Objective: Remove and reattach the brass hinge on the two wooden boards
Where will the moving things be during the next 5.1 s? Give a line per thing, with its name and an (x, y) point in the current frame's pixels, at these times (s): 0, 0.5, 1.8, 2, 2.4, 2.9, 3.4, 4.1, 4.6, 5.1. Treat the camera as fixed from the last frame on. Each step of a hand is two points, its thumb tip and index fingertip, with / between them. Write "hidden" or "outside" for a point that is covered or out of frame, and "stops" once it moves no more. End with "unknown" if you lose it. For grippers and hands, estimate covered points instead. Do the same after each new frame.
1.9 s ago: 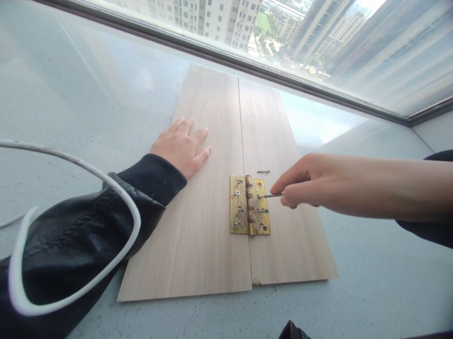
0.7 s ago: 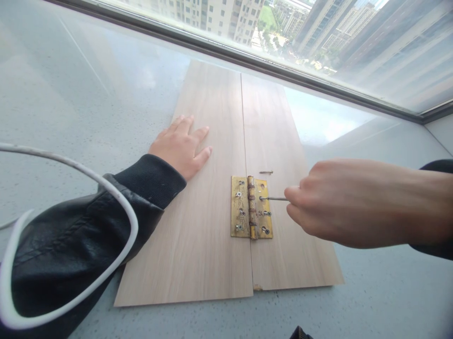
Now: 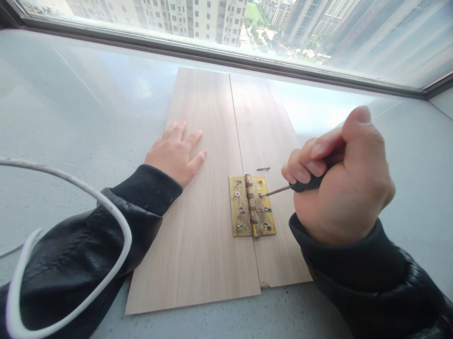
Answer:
black-handled screwdriver: (299, 186) (301, 188) (309, 199) (304, 192) (309, 190) (304, 191) (311, 192) (307, 195) (301, 195) hidden
dark metal screw: (263, 195) (266, 193) (267, 193) (272, 191) (267, 195) (271, 193) (269, 195) (268, 195) (268, 194) hidden
right hand: (357, 108)/(325, 162) (365, 122)/(348, 176) (353, 157)/(353, 203) (344, 193)/(348, 216) (373, 141)/(344, 187) (375, 157)/(357, 202) (382, 155)/(345, 189) (353, 166)/(337, 191) (327, 162)/(341, 200) unknown

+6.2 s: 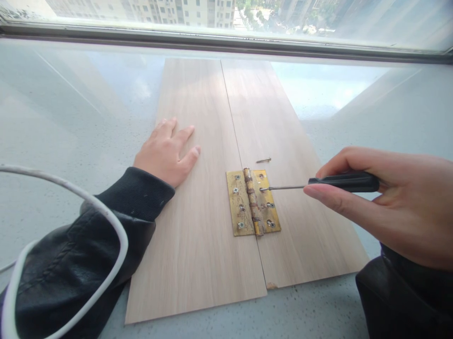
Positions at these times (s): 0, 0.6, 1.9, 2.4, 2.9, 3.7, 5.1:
black-handled screwdriver: (320, 185) (320, 181) (319, 182) hidden hidden (313, 175) (311, 180)
right hand: (305, 189)/(327, 185) (314, 191)/(318, 174) (312, 190)/(315, 177) unknown

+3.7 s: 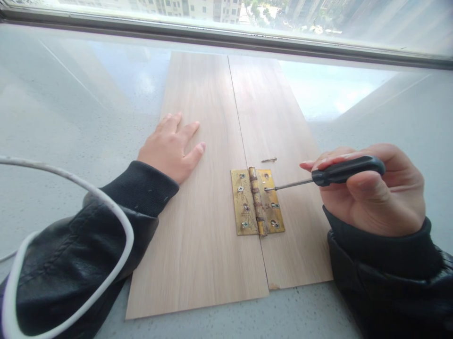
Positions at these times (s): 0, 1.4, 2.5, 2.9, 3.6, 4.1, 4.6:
black-handled screwdriver: (326, 176) (325, 182) (327, 179) (331, 190) (325, 175) (293, 267) (277, 281)
right hand: (351, 174)/(353, 165) (401, 182)/(347, 173) (438, 149)/(349, 162) unknown

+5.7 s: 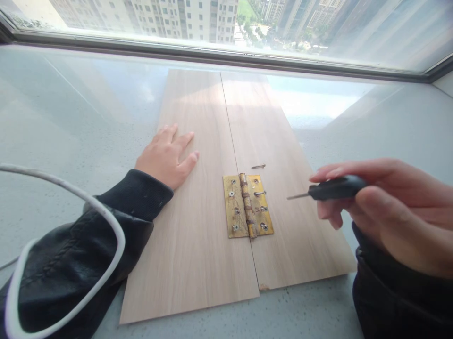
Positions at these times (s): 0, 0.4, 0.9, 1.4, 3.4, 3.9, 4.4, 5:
black-handled screwdriver: (324, 191) (307, 178) (306, 179) (308, 189) (309, 188) hidden hidden (287, 194)
right hand: (350, 194)/(330, 184) (354, 166)/(325, 162) (351, 167)/(324, 162) (345, 183)/(328, 175) (330, 198)/(345, 174) unknown

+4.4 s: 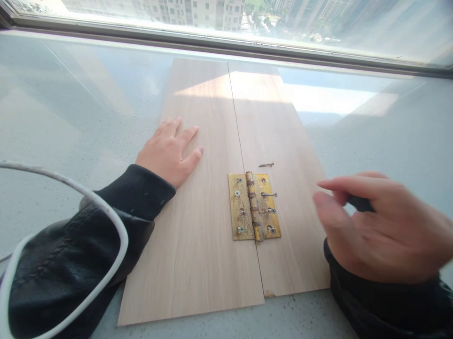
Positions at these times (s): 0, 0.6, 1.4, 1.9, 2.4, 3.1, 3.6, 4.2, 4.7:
black-handled screwdriver: hidden (300, 197) (289, 167) (299, 182) (324, 220) (326, 219) (320, 217) (319, 221) (322, 211)
dark metal screw: (269, 195) (268, 192) (264, 167) (268, 169) stops

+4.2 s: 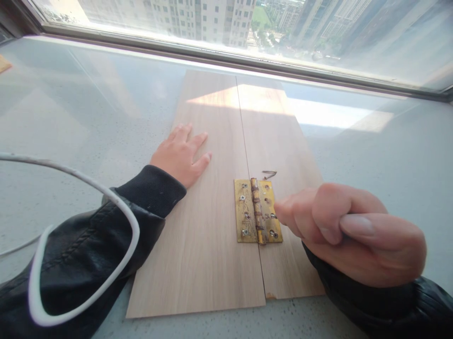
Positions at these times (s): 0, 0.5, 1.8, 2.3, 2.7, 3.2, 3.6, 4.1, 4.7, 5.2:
black-handled screwdriver: (320, 222) (322, 215) (330, 217) (325, 224) (329, 221) (351, 235) (323, 213) (332, 216) (339, 222) (327, 233)
right hand: (346, 219)/(347, 249) (336, 212)/(317, 204) (358, 221)/(337, 227) (340, 218)/(331, 234) (353, 205)/(343, 214) (363, 256)/(356, 264) (341, 207)/(313, 202) (355, 221)/(341, 221) (361, 223)/(360, 247) (344, 224)/(334, 257)

